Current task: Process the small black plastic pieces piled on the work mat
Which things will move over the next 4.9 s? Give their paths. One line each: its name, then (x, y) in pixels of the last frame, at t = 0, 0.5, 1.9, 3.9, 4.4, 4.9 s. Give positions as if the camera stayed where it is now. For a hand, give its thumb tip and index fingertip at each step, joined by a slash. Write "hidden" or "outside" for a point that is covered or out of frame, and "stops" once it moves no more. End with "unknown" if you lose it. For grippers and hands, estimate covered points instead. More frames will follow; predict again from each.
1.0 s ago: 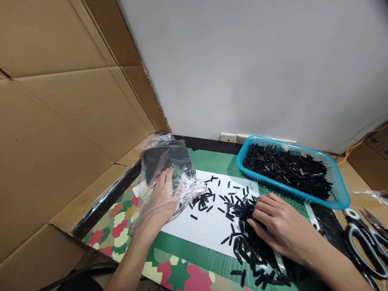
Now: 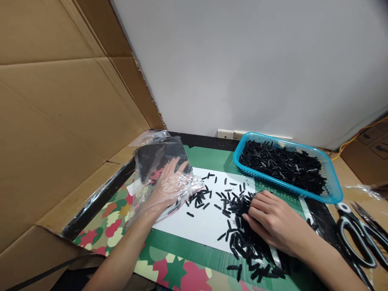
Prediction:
handful of black plastic pieces: hidden hidden hidden (169, 168) (165, 186) (160, 208)
left hand: (188, 178)/(187, 163) (189, 170)/(186, 158) (181, 183)/(182, 166) (175, 162)/(174, 171) unknown

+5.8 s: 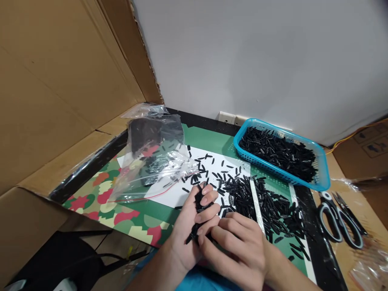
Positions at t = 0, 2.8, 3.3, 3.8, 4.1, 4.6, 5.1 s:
handful of black plastic pieces: (198, 214) hidden hidden (212, 190) (210, 185) (215, 179) (217, 181)
small black plastic piece: hidden hidden hidden hidden hidden (233, 181) (242, 175)
right hand: (209, 252)/(199, 244) (227, 190)/(216, 188) (228, 193)/(218, 194) (219, 240)/(209, 239) (242, 211)/(227, 207) (238, 187)/(235, 185) (243, 179)/(247, 176)

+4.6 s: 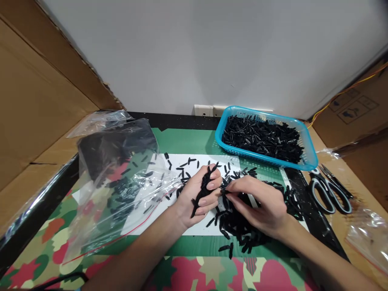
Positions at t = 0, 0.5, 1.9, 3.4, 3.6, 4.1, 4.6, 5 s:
handful of black plastic pieces: (203, 191) (206, 196) (211, 199) (211, 202) stops
small black plastic piece: (223, 192) (232, 181) (230, 182) (230, 182) hidden hidden hidden hidden
left hand: (212, 165)/(212, 177) (222, 166)/(215, 189) (228, 172)/(219, 195) (226, 172)/(219, 194) (225, 171)/(219, 191) (226, 174)/(223, 195) (228, 174)/(221, 197) (226, 173)/(219, 197)
right hand: (231, 196)/(227, 197) (234, 185)/(237, 181) (230, 189)/(233, 176) (239, 186)/(230, 184) (264, 155)/(259, 155) (233, 184)/(230, 183) (233, 184)/(234, 182) (232, 185)/(233, 182)

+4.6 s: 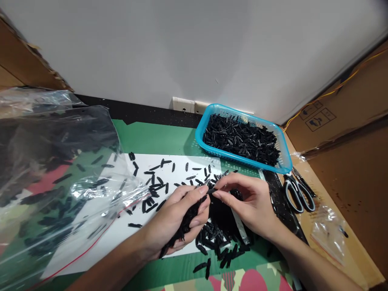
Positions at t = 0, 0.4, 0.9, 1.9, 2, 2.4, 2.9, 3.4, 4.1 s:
small black plastic piece: (212, 191) (211, 191) (208, 195) (209, 199) (209, 199) (212, 200) (212, 193) (213, 195) (246, 158)
left hand: (209, 183)/(200, 211) (207, 182)/(198, 211) (207, 186)/(198, 215) (207, 189)/(197, 219) (207, 189)/(197, 218) (207, 189)/(198, 218) (207, 184)/(197, 214) stops
right hand: (214, 194)/(215, 192) (213, 195)/(215, 192) (219, 204)/(209, 201) (224, 215)/(210, 204) (223, 215)/(209, 203) (222, 205)/(216, 197) (225, 197)/(216, 200) (221, 199)/(220, 189) (251, 165)/(252, 161)

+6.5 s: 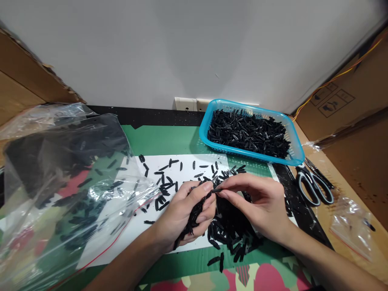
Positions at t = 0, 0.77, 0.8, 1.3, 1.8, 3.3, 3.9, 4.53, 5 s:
small black plastic piece: (216, 191) (216, 190) (216, 190) (216, 193) (218, 193) (216, 195) (218, 199) (218, 197) (223, 196)
left hand: (214, 180)/(204, 208) (212, 179)/(205, 209) (212, 179)/(204, 209) (213, 182)/(205, 212) (214, 182)/(208, 210) (209, 185)/(202, 215) (209, 187)/(204, 212) (209, 185)/(203, 213) (210, 183)/(205, 211)
right hand: (221, 193)/(220, 192) (224, 195)/(222, 194) (224, 195)/(222, 193) (226, 197)/(220, 198) (227, 198)/(224, 198) (222, 198)/(221, 201) (225, 202)/(224, 204) (224, 200)/(224, 200) (223, 196)/(223, 201)

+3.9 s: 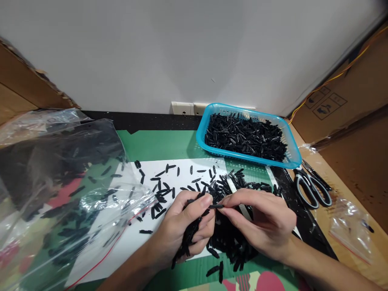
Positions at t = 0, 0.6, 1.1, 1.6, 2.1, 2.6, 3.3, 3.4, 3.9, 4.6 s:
handful of black plastic pieces: (190, 231) (190, 231) (192, 230) (194, 226) (189, 225) (199, 221) (197, 214) (193, 214) (198, 219) (201, 218)
small black plastic piece: (216, 206) (216, 204) (222, 203) (234, 190) hidden hidden hidden hidden hidden hidden
small black plastic piece: hidden hidden hidden hidden hidden (214, 193) (213, 189) (220, 171) hidden hidden
left hand: (207, 193)/(202, 220) (208, 192)/(202, 220) (208, 189)/(204, 219) (210, 184)/(207, 210) (209, 183)/(206, 214) (215, 184)/(207, 214) (211, 181)/(207, 209) (208, 178)/(204, 207) (212, 181)/(209, 208) (216, 184)/(210, 207)
right hand: (224, 209)/(223, 211) (223, 207)/(223, 207) (222, 202)/(222, 208) (238, 191)/(237, 196) (214, 198)/(219, 201) (215, 198)/(216, 199) (218, 191)/(215, 192) (225, 171)/(222, 173) (218, 202)/(208, 201) (216, 203)/(212, 203)

